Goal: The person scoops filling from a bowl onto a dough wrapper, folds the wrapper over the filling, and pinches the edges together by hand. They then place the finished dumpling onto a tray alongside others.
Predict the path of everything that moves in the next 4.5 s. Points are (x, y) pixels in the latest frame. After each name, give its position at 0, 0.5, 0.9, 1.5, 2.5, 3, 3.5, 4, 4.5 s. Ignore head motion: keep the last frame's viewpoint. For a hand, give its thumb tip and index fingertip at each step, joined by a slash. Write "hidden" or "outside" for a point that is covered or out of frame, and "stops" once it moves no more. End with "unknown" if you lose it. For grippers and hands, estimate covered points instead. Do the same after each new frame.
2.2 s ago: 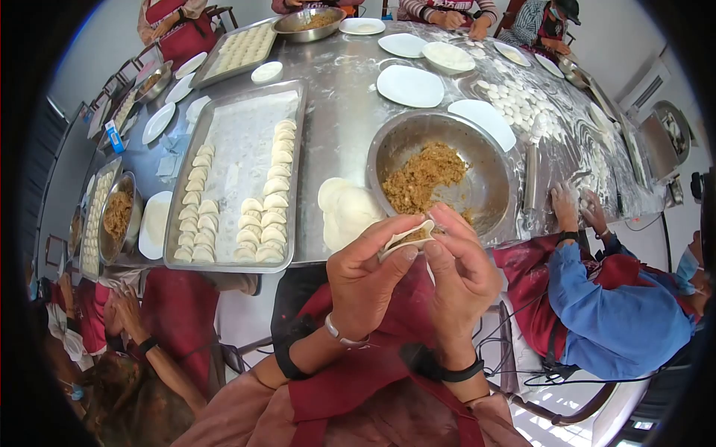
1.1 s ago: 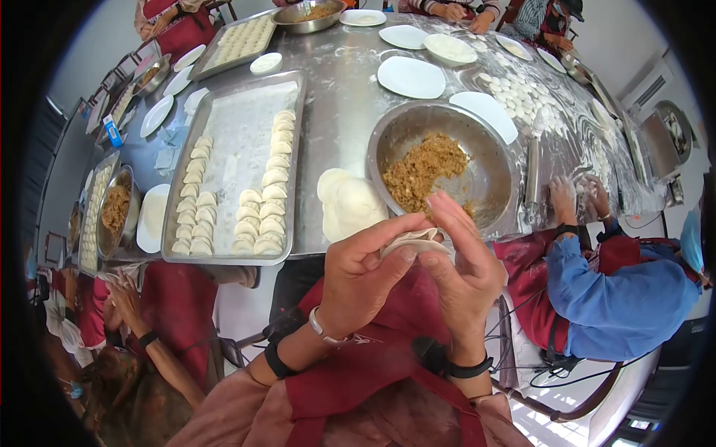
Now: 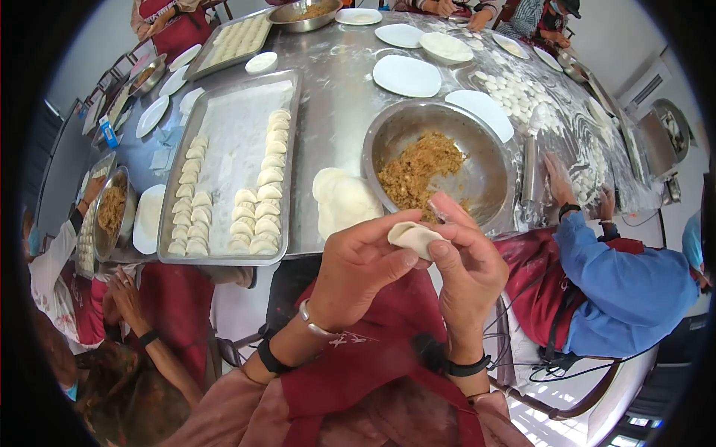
filled crescent dumpling: (415, 238) (415, 233) (417, 243) (413, 244) (416, 253) (416, 256) (409, 274) (410, 252) (412, 249)
left hand: (414, 254)/(419, 211) (412, 247)/(414, 207) (418, 259)/(427, 213) (419, 257)/(421, 211) (410, 264)/(410, 203) (412, 266)/(423, 217) (409, 273)/(423, 242) (412, 265)/(418, 224) (395, 246)/(424, 216)
right hand: (427, 243)/(433, 226) (422, 241)/(434, 227) (423, 245)/(435, 225) (415, 251)/(424, 235) (405, 257)/(410, 243) (396, 264)/(406, 229) (391, 279)/(397, 252) (399, 263)/(403, 222) (411, 262)/(420, 205)

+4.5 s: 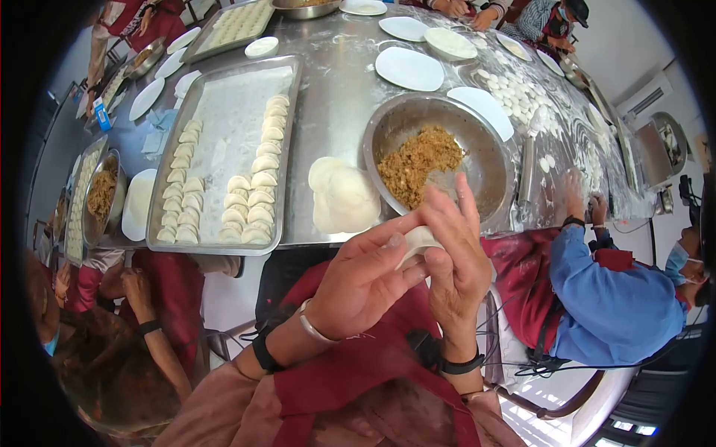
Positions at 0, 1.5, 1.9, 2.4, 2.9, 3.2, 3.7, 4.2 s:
filled crescent dumpling: (417, 245) (418, 259) (413, 270) (420, 252) (419, 274) (419, 279) (412, 249) (416, 254)
left hand: (400, 241)/(429, 212) (383, 227)/(434, 227) (394, 233)/(434, 235) (397, 245)/(431, 225) (394, 243)/(432, 241) (396, 238)/(436, 256) (378, 225)/(431, 223) (382, 231)/(425, 224)
right hand: (419, 259)/(428, 200) (414, 270)/(417, 236) (402, 278)/(406, 251) (418, 251)/(425, 236) (412, 257)/(416, 244) (410, 262)/(409, 247) (412, 254)/(418, 226) (393, 261)/(414, 218)

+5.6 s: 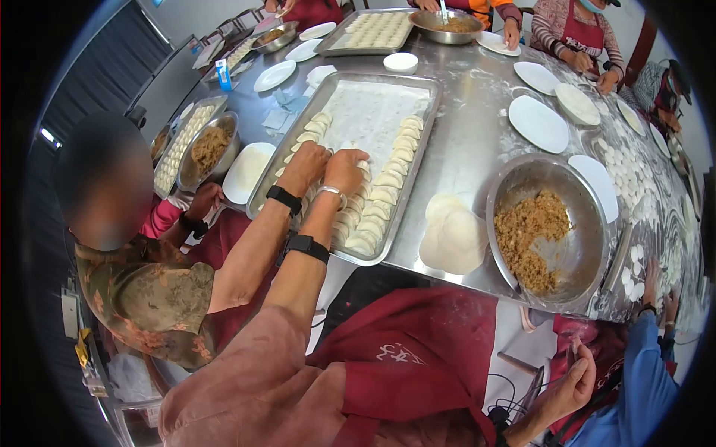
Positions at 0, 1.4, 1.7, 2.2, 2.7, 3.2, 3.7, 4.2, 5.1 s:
round dough wrapper: (459, 231) (459, 231) (464, 236) (467, 235) (461, 271) (479, 318) (475, 323) (469, 329) (464, 337)
left hand: (356, 171)/(366, 160) (369, 175)/(376, 163) (453, 247)/(465, 231) (465, 256)/(465, 253) (463, 265)/(461, 260) (472, 309)/(480, 298) (469, 303)/(471, 305) (464, 317)/(480, 306) (465, 339)/(478, 325)
right hand: (586, 359)/(583, 346) (578, 351)/(576, 341) (566, 343)/(564, 334) (558, 343)/(561, 333) (519, 330)/(528, 320) (492, 320)/(497, 311) (493, 322)/(497, 314) (522, 307)/(538, 290) (518, 305)/(532, 290)

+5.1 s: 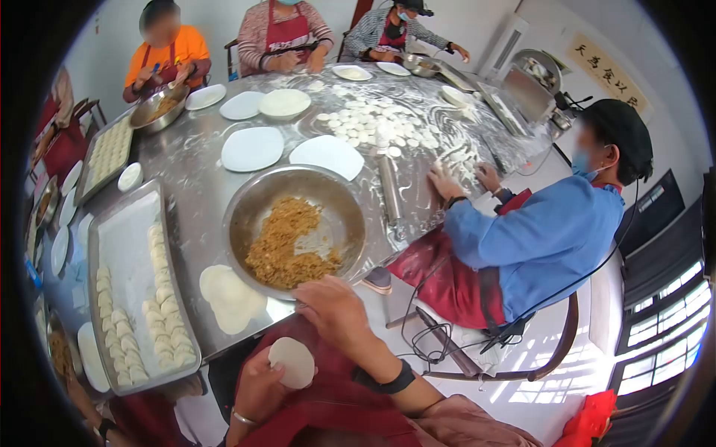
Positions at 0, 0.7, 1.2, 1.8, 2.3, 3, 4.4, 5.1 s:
round dough wrapper: (291, 363) (291, 359) (286, 358) (283, 355) (285, 353) (259, 302) (265, 273) (271, 276)
flat metal filling spatula: (280, 295) (280, 295) (294, 297) (335, 250) (327, 247) (330, 231) (283, 287) (338, 251)
left hand: (284, 366)/(293, 346) (286, 366)/(295, 343) (281, 368)/(288, 342) (265, 363)/(277, 341) (265, 359)/(277, 338) (224, 305)/(246, 283) (223, 277)/(243, 256) (220, 278)/(249, 260)
right hand: (302, 309)/(299, 292) (308, 302)/(305, 294) (318, 285)/(315, 280) (342, 238)/(340, 239) (337, 236)/(334, 237) (361, 225)/(357, 222) (317, 299)/(313, 289) (369, 250)/(364, 244)

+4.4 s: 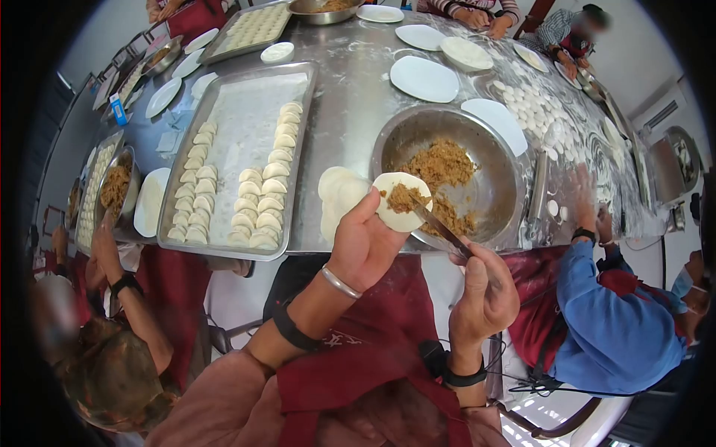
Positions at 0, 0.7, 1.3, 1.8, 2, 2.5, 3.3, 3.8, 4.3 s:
round dough wrapper: (402, 201) (406, 207) (419, 226) (423, 231) (421, 231) (422, 237) (424, 238) (436, 227) (467, 240)
flat metal filling spatula: (440, 227) (499, 220) (465, 233) (464, 234) (482, 234) (485, 236) (502, 228) (472, 248) hidden
left hand: (373, 184)/(403, 174) (369, 183)/(408, 181) (390, 196)/(428, 200) (396, 201)/(434, 208) (392, 198)/(429, 206) (397, 204)/(433, 212) (401, 209)/(431, 215) (414, 211)/(436, 201) (460, 237)/(476, 226)
right hand: (473, 257)/(474, 246) (529, 237)/(526, 227) (508, 230)/(498, 225) (510, 232)/(499, 227) (522, 234)/(512, 228) (527, 234)/(517, 227) (541, 238)/(533, 230) (452, 266)/(469, 236) (468, 248)/(478, 238)

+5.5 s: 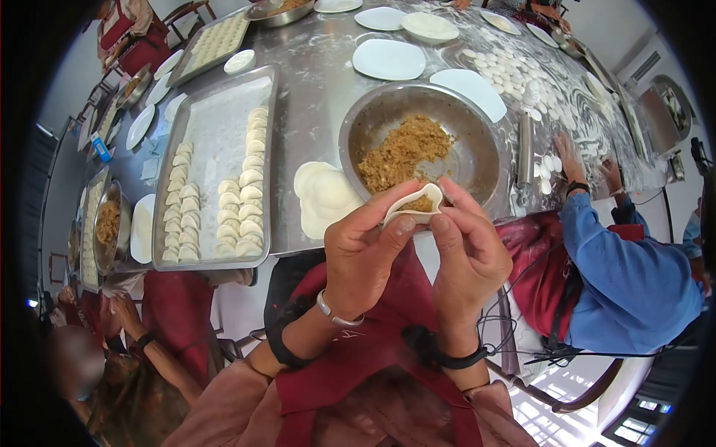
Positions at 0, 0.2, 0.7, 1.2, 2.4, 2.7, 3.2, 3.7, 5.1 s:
round dough wrapper: (417, 206) (416, 207) (421, 217) (427, 227) (431, 226) (424, 223) (426, 226) (437, 235) (452, 246)
left hand: (410, 221)/(411, 183) (409, 222)/(414, 185) (417, 227)/(420, 190) (418, 232)/(426, 199) (420, 239)/(422, 198) (420, 243)/(421, 197) (419, 242)/(421, 197) (437, 246)/(442, 200) (444, 253)/(450, 195)
right hand: (431, 217)/(440, 204) (431, 222)/(443, 197) (429, 228)/(439, 211) (433, 233)/(442, 202) (436, 239)/(452, 217) (426, 243)/(442, 220) (422, 243)/(441, 217) (439, 240)/(456, 223) (441, 247)/(450, 235)

